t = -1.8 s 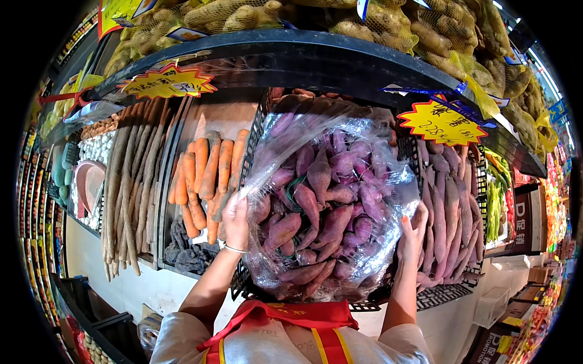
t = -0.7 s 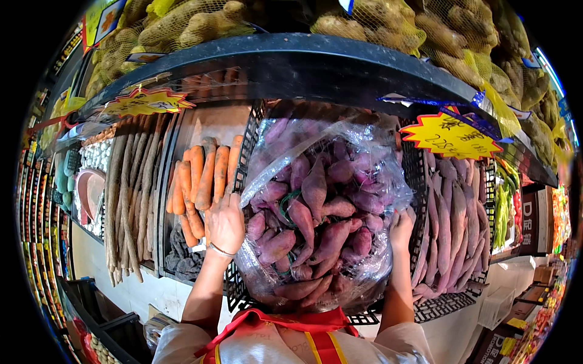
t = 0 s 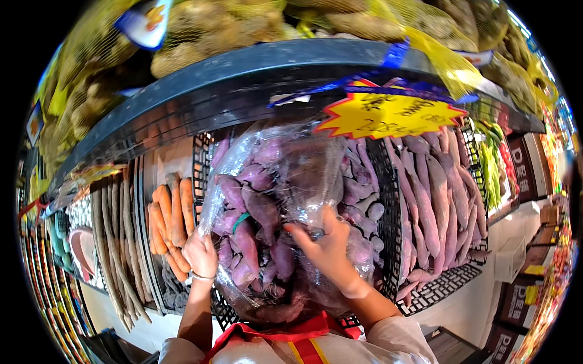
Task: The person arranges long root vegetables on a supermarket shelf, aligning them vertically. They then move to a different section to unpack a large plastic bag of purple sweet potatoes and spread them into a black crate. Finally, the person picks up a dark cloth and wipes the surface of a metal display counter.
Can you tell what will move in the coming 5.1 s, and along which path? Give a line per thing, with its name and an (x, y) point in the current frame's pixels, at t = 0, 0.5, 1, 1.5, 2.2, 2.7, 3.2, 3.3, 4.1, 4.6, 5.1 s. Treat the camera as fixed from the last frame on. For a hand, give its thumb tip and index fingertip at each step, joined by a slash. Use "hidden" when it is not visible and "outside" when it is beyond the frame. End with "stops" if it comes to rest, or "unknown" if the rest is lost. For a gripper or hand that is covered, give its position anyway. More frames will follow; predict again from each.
clear plastic bag of purple sweet potatoes: (284, 223) (282, 221) (274, 225) (250, 299) (264, 263) (271, 251) (293, 249) (289, 254) (282, 265) (284, 257) (281, 285)
large purple sweet potato: hidden hidden hidden hidden hidden (261, 334) (261, 334) (261, 334) (277, 334) (263, 301) (283, 258)
left hand: (206, 235)/(205, 229) (207, 236)/(210, 235) (222, 261)/(228, 269) (198, 326)/(213, 330) (229, 315)/(227, 305) (227, 313)/(214, 301) (233, 301)/(225, 285) (225, 314)/(224, 300) (290, 339)/(300, 337) (274, 317)/(262, 298) (258, 330)/(247, 314)
right hand: (297, 223)/(312, 222) (325, 213)/(328, 207) (384, 208)/(395, 188) (426, 232)/(430, 211) (389, 214)/(383, 198) (385, 232)/(387, 221) (382, 264)/(385, 251) (379, 278)/(385, 262) (351, 297)/(359, 288) (324, 327)/(328, 318) (350, 304)/(357, 294)

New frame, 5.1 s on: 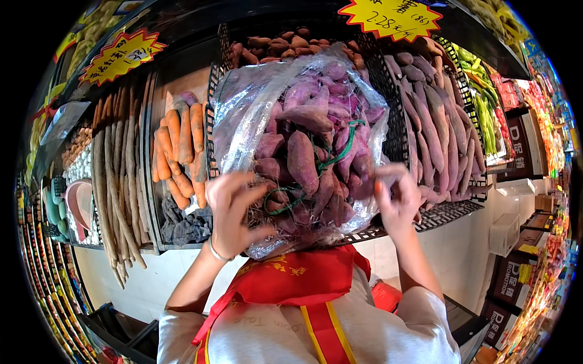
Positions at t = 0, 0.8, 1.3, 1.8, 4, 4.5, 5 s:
clear plastic bag of purple sweet potatoes: (301, 153) (302, 152) (308, 136) (313, 142) (338, 131) (263, 146) (93, 225)
left hand: (271, 218)/(262, 190) (282, 229)/(283, 226) (289, 201)/(298, 183) (298, 72)/(295, 67) (209, 99)/(220, 78) (59, 261)/(67, 264) (60, 287)/(55, 279)
right hand: (369, 186)/(375, 174) (359, 211)/(368, 210) (379, 198)/(392, 196) (379, 196)/(387, 185) (478, 177)/(468, 164) (543, 162)/(545, 134) (104, 74)/(111, 70)

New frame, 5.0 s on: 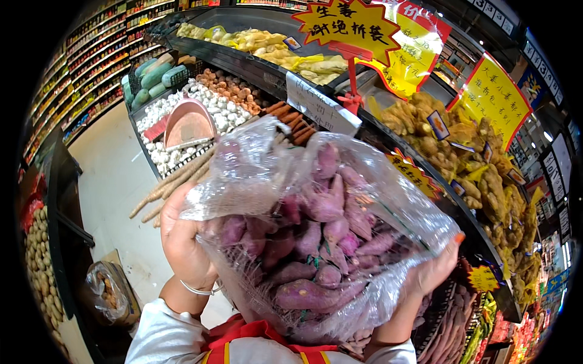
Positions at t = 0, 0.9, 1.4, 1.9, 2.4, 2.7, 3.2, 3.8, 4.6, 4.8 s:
clear plastic bag of purple sweet potatoes: (314, 241) (268, 233) (285, 238) stops
pile of small dusty purple sweet potatoes: hidden (398, 288) (380, 301) (382, 303) (378, 300) (382, 301) (382, 305) (383, 301) (382, 296) (384, 294)
left hand: (197, 206)/(208, 194) (231, 196)/(230, 185) (344, 322)/(351, 310) (343, 323)/(347, 302) (345, 335)/(349, 318) (337, 347)/(347, 338) (360, 307)/(360, 298) (334, 338)/(338, 329) (346, 321)/(343, 313) (338, 336)/(339, 326)
right hand: (454, 238)/(445, 226) (368, 281)/(372, 273) (375, 293)/(382, 282) (372, 301)/(383, 286) (368, 308)/(371, 297) (369, 346)/(370, 336) (370, 305)/(373, 294) (373, 331)/(370, 327) (366, 350)/(366, 339) (369, 356)/(367, 344)

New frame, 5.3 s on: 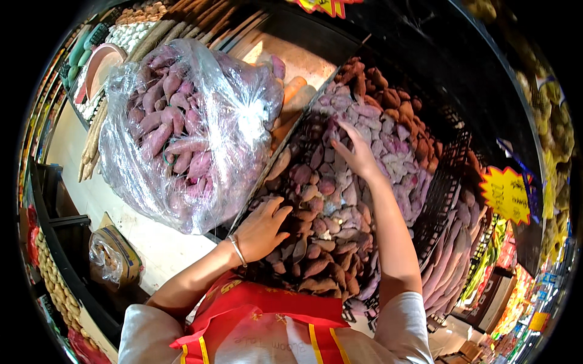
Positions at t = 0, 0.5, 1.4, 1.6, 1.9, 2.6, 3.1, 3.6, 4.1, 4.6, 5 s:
pile of small dusty purple sweet potatoes: (339, 200) (346, 191) (349, 194) (348, 197) (348, 197) (340, 206) (339, 211) (342, 206) (333, 208) (337, 205) (340, 207)
left hand: (285, 233)/(289, 206) (328, 131)/(322, 114) (321, 152)/(312, 135) (324, 171)/(312, 147) (329, 192)/(315, 174) (331, 182)/(327, 175) (352, 201)/(343, 188) (318, 215)/(322, 208) (279, 257)/(296, 243) (358, 170)/(361, 148) (350, 185)/(353, 166)
right hand: (336, 143)/(342, 123) (327, 140)/(330, 130) (332, 131)/(343, 112) (326, 149)/(334, 134) (325, 165)/(334, 154) (387, 205)/(387, 194) (394, 188)/(410, 171) (371, 213)/(372, 198) (393, 188)/(391, 177) (368, 180)/(385, 169) (365, 178)/(367, 173)

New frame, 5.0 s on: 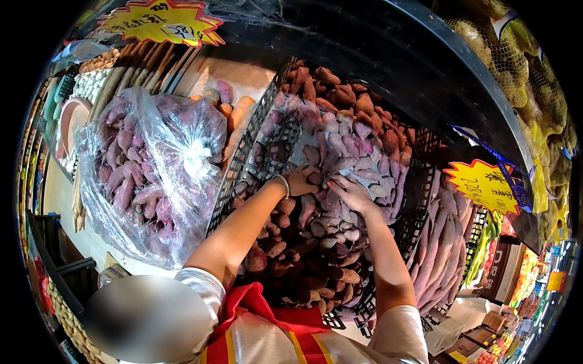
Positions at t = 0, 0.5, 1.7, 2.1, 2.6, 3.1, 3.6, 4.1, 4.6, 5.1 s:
small sweet potato scrap: hidden hidden (316, 192) (289, 228) (265, 243) (343, 260) (369, 336) (303, 330) hidden hidden
left hand: (316, 194)/(319, 173) (295, 221)/(300, 208) (268, 277)/(283, 260) (280, 237)/(284, 217) (264, 247)/(263, 239) (270, 262)/(275, 248) (266, 249)/(276, 241) (264, 242)/(274, 236) (264, 254)/(277, 244) (270, 252)/(279, 241)
right hand: (329, 184)/(334, 177) (310, 216)/(308, 213) (314, 189)/(310, 182) (298, 225)/(290, 219) (265, 247)/(260, 237) (344, 257)/(338, 258) (378, 337)/(376, 328) (312, 331)/(311, 328) (333, 338)/(335, 337) (428, 329)/(434, 326)

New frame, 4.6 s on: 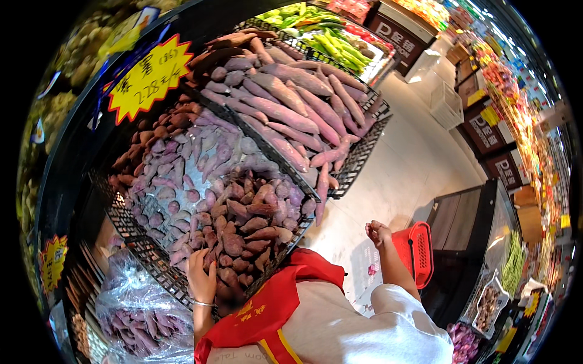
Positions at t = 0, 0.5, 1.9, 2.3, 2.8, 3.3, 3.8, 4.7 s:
pile of small dusty purple sweet potatoes: (219, 205) (219, 205) (217, 198) (202, 205) (193, 269) stops
left hand: (213, 264)/(207, 250) (210, 259)/(205, 248) (188, 206)/(173, 192) (196, 225)/(187, 222) (191, 340)/(187, 341) outside outside outside
right hand: (373, 223)/(373, 221) (366, 123)/(366, 114) (168, 164)/(160, 149) (188, 185)/(185, 183) (167, 221)/(163, 218) (160, 346)/(148, 349) outside outside

